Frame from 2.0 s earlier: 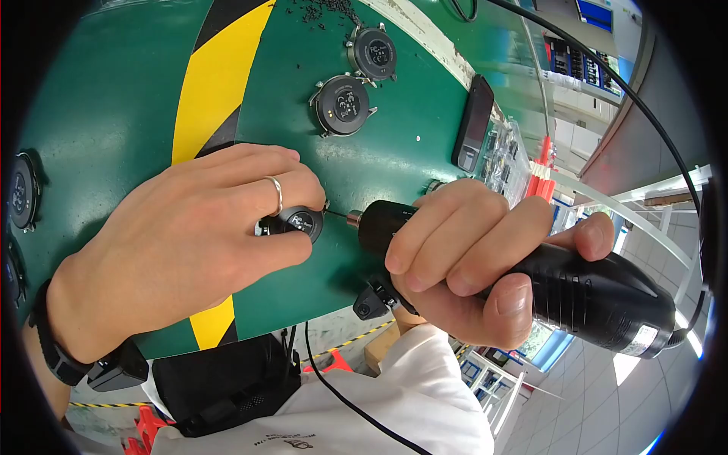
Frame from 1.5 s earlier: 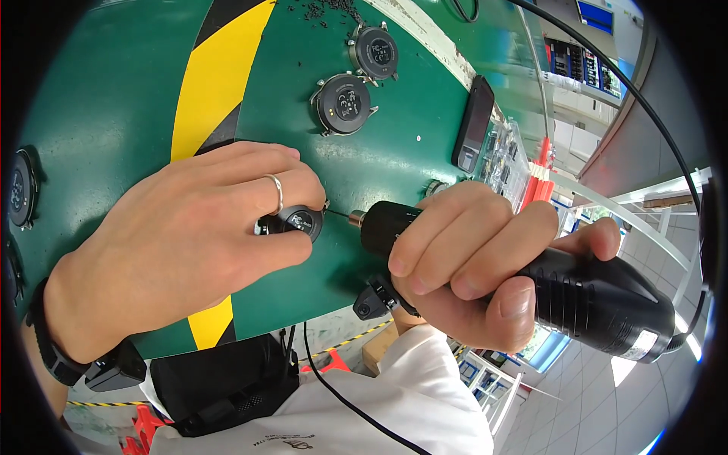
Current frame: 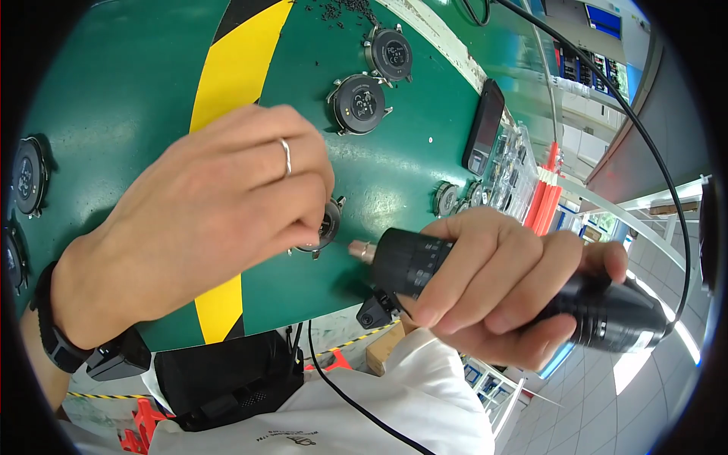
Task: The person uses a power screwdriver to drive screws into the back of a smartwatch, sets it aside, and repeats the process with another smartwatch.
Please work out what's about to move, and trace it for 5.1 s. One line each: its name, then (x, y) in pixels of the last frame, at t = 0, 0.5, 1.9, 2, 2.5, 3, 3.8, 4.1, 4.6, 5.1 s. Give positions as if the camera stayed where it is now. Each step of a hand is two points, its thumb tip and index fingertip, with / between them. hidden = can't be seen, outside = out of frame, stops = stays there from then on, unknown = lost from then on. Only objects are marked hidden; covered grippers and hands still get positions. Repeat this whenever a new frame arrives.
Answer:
black electric screwdriver: (518, 290) (590, 243) (649, 245) (648, 246) (656, 244) (672, 253) hidden hidden hidden hidden
round black smartwatch: (317, 225) (469, 254) stops
left hand: (300, 250)/(297, 222) (271, 355)/(270, 349) (322, 249)/(417, 181) (332, 254)/(424, 175) (311, 131)/(377, 33) (359, 205)/(451, 107) unknown
right hand: (563, 353)/(643, 259) (606, 249)/(642, 174) (626, 244)/(663, 164) (628, 237)/(658, 160) (640, 227)/(659, 156) (660, 241)/(673, 157) unknown

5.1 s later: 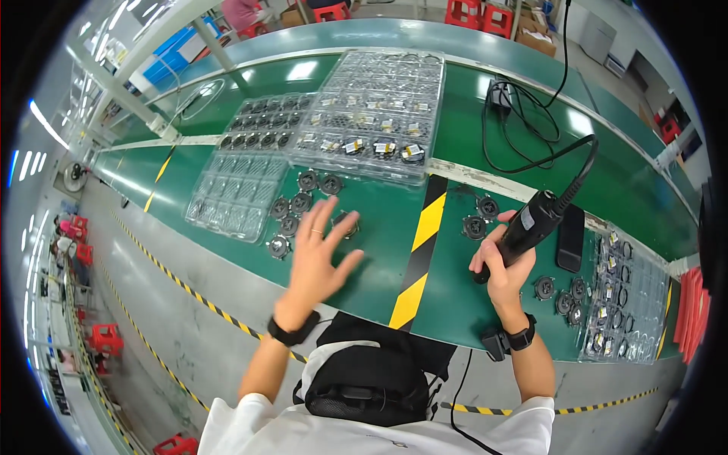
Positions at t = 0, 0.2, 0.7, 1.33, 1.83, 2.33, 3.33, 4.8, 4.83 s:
black electric screwdriver: (521, 232) (529, 222) (505, 190) (500, 201) (530, 204) (533, 202) hidden (488, 221) (487, 221)
round black smartwatch: (346, 224) (379, 239) (454, 267) (454, 267) (454, 267) (454, 267) (459, 261) hidden hidden
round black smartwatch: (352, 257) (367, 260) (406, 268) (435, 272) (435, 272) (435, 272) (438, 278) hidden hidden
round black smartwatch: (279, 247) (279, 247) (279, 247) (336, 273) (413, 262) (418, 256) stops
left hand: (356, 251)/(353, 214) (389, 259)/(395, 217) (407, 238)/(430, 215) (351, 273)/(354, 237) (413, 272)/(448, 248) (459, 216)/(467, 212) (432, 258)/(452, 251) unknown
right hand: (487, 240)/(500, 215) (496, 225)/(508, 205) (483, 192)/(494, 177) (486, 197)/(497, 184) (506, 205)/(516, 190) (510, 203)/(519, 189) unknown

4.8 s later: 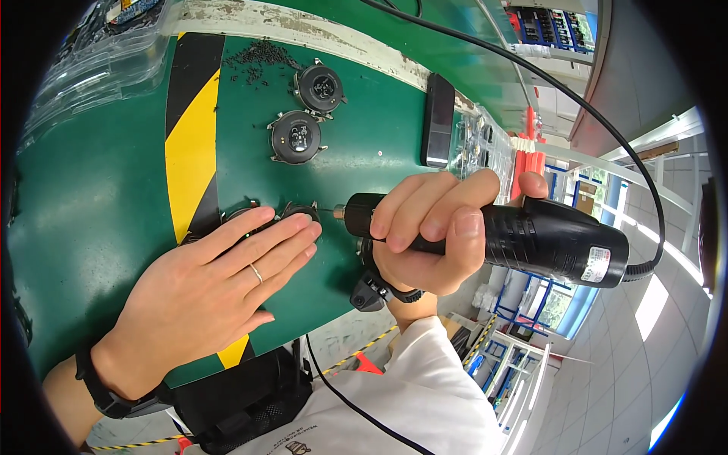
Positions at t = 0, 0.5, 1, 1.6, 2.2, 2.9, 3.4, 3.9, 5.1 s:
black electric screwdriver: (489, 231) (480, 260) (481, 259) (472, 282) (457, 262) (410, 296) (411, 294) (418, 286) (402, 291)
right hand: (476, 217)/(544, 157) (448, 235)/(506, 206) (450, 239)/(525, 200) (446, 271)/(532, 200) (460, 257)/(530, 182) (408, 286)/(466, 240) (420, 290)/(474, 250) (425, 297)/(526, 204) (414, 285)/(488, 215)

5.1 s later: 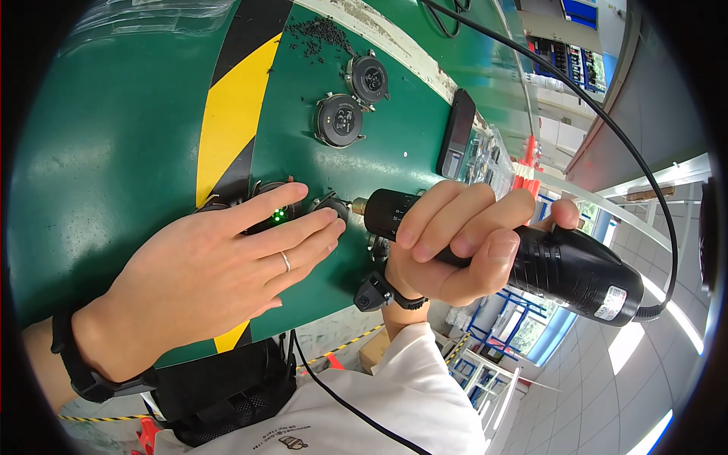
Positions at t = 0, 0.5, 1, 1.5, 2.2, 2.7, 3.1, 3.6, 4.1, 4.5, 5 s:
black electric screwdriver: (505, 250) (501, 250) (498, 255) (494, 255) (495, 255) (494, 248) (513, 248) (536, 248) (528, 266) (510, 263) (498, 266)
round black smartwatch: (331, 213) (329, 212) hidden hidden hidden hidden (329, 218) (339, 231) (334, 230) (336, 235) (333, 236)
right hand: (516, 246)/(579, 192) (518, 247)/(581, 190) (511, 247)/(567, 203) (512, 248)/(571, 198) (513, 249)/(571, 201) (512, 240)/(567, 185) (526, 237)/(577, 188) (545, 237)/(586, 185) (573, 318)/(602, 212) (557, 312)/(579, 223) (547, 319)/(566, 231)

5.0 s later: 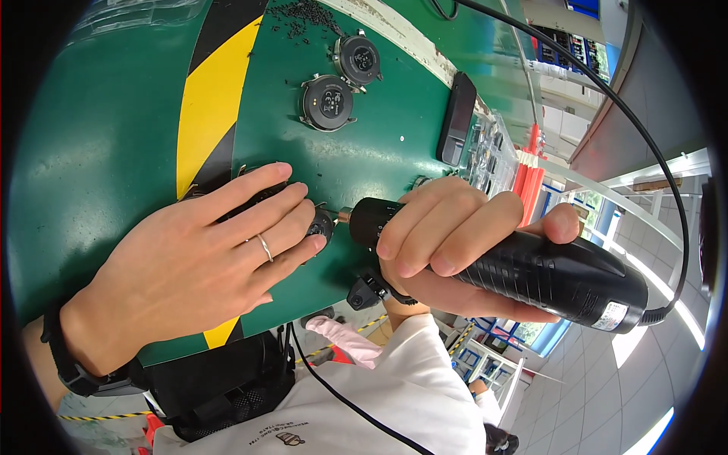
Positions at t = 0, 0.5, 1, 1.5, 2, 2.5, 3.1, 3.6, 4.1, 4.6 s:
black electric screwdriver: (500, 259) (496, 276) (502, 267) (503, 276) (496, 278) (492, 280) (608, 237) (546, 304) (574, 242) (577, 232)
round black smartwatch: (315, 225) (314, 224) (313, 224) (310, 217) (309, 216) (308, 214) (322, 206) hidden hidden hidden
right hand: (556, 323)/(584, 217) (553, 341)/(558, 251) (558, 330)/(582, 216) (551, 337)/(568, 238) (547, 339)/(554, 244) (551, 345)/(536, 256) (617, 292)/(627, 203) (544, 313)/(538, 304) (583, 242)/(581, 228) (584, 235)/(580, 222)

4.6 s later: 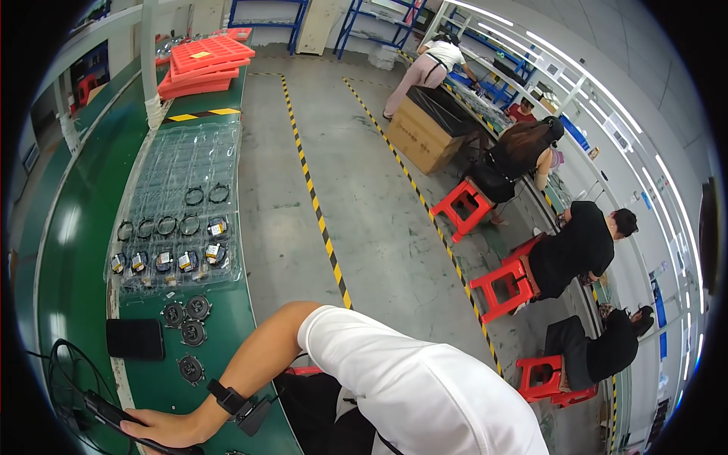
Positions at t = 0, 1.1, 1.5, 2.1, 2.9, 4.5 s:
black electric screwdriver: (131, 425) (143, 427) (154, 434) (154, 440) outside outside
right hand: (121, 419)/(127, 431) (123, 413)/(130, 425) (131, 423)/(139, 433) (128, 430)/(140, 437) outside outside

